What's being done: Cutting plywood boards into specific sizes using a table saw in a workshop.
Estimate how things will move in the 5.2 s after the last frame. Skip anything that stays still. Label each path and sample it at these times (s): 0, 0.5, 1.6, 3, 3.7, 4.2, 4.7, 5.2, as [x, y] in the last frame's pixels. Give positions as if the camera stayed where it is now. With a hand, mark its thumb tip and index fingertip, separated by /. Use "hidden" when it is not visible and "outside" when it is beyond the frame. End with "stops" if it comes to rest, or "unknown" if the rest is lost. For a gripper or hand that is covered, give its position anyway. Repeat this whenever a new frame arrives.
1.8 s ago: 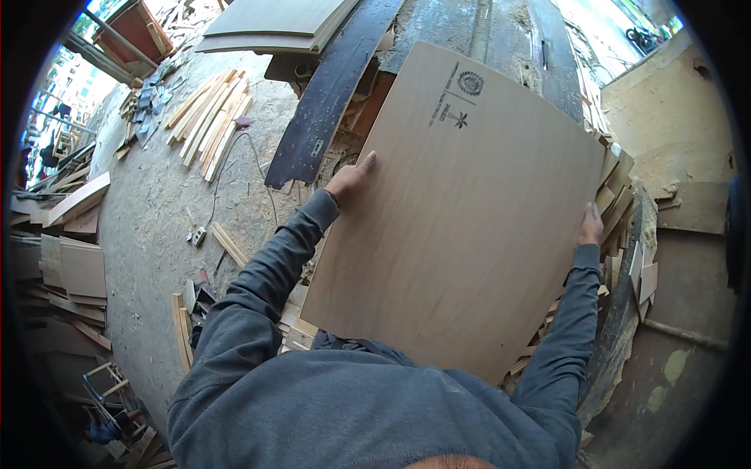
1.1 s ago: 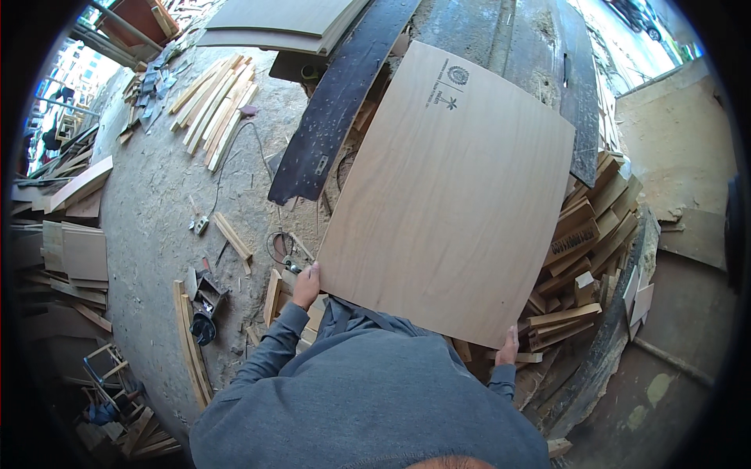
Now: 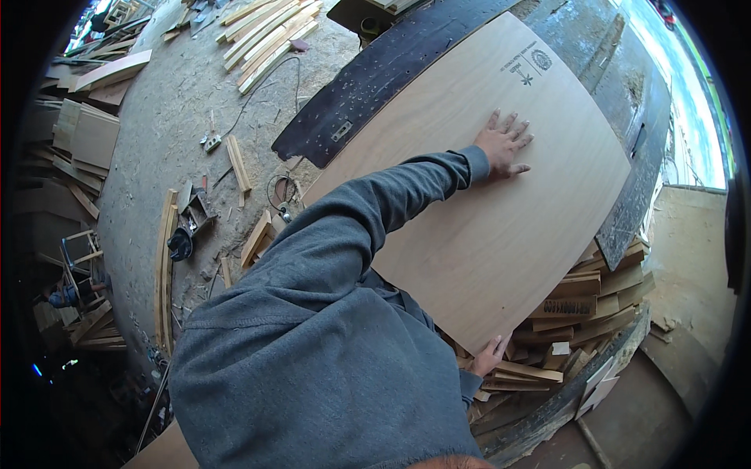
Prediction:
large plywood sheet with printed logo: [483, 188] [485, 179] [514, 162] [537, 158] [538, 151] [544, 144] [552, 135] [560, 128]
right hand: [499, 337]/[507, 330] [503, 335]/[512, 329] [507, 324]/[516, 318] [470, 277]/[483, 252] [479, 270]/[493, 245] [486, 261]/[499, 236] [475, 256]/[512, 223] unknown

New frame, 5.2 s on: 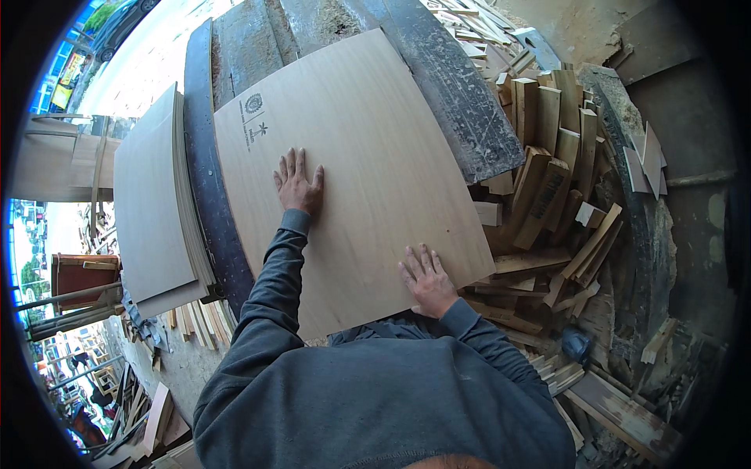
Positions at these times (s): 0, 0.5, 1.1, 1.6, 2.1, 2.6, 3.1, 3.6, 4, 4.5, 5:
large plywood sheet with printed logo: [344, 182] [340, 167] [337, 154] [332, 138] [328, 123] [324, 108] [320, 99] [315, 91] [311, 79] [309, 70] [308, 70]

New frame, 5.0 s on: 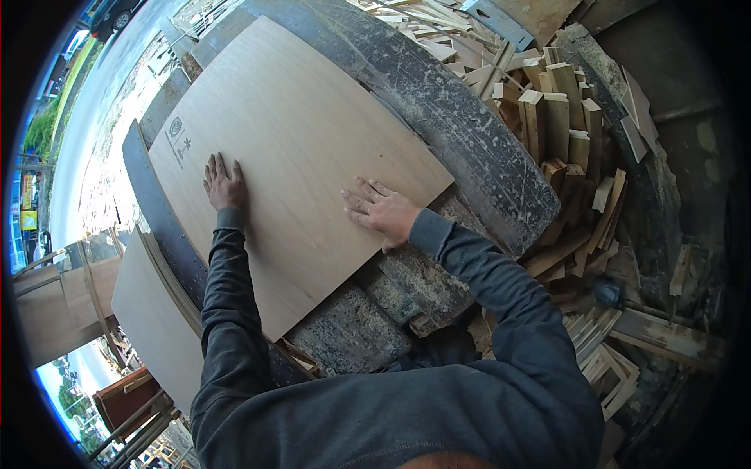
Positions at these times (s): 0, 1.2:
large plywood sheet with printed logo: [282, 159] [269, 137]

